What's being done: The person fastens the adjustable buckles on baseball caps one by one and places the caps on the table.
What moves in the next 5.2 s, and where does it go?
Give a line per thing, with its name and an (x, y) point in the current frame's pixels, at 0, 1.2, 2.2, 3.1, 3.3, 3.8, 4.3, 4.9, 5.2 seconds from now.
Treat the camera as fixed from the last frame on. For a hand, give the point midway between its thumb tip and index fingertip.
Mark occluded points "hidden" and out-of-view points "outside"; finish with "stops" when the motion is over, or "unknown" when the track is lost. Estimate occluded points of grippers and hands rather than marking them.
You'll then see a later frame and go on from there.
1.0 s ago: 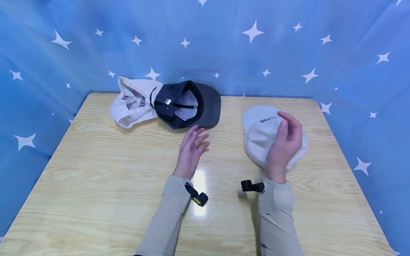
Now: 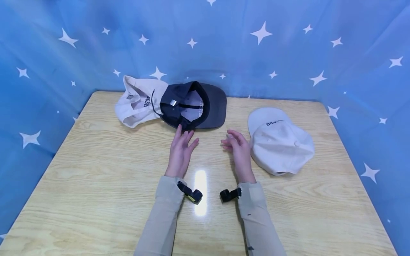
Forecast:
navy baseball cap: (192, 106) (200, 119) (199, 119) (227, 134) (223, 132) (215, 130) (216, 128) (217, 124) (216, 125)
left hand: (188, 129) (191, 133) (192, 137) (207, 136) (204, 135) (193, 131) (195, 138) (204, 142) (206, 147)
right hand: (234, 133) (242, 132) (238, 132) (256, 127) (251, 129) (239, 132) (239, 132) (236, 131) (233, 134)

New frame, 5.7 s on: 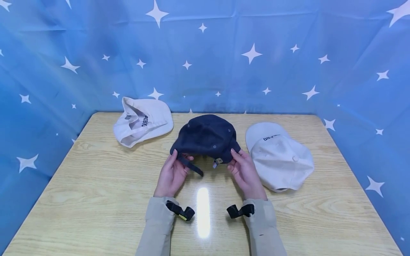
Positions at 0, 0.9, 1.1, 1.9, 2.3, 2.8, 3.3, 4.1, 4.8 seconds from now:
navy baseball cap: (206, 137) (205, 140) (204, 141) (200, 141) (200, 137) (202, 133) (202, 132) (198, 133) (198, 133)
left hand: (184, 151) (210, 160) (210, 162) (205, 163) (211, 162) (215, 164) (211, 170) (213, 161) (210, 158)
right hand: (235, 150) (231, 147) (227, 150) (216, 166) (216, 162) (221, 156) (222, 153) (217, 155) (216, 155)

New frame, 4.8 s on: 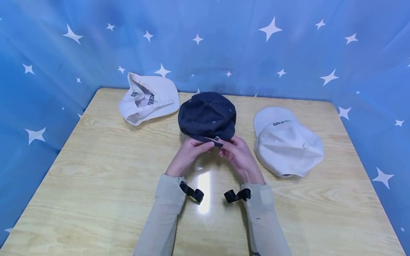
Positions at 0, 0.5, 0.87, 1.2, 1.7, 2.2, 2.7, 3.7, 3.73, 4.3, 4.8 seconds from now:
left hand: (218, 143) (217, 144) (216, 143) (213, 137) (212, 135) (211, 135) (214, 135) stops

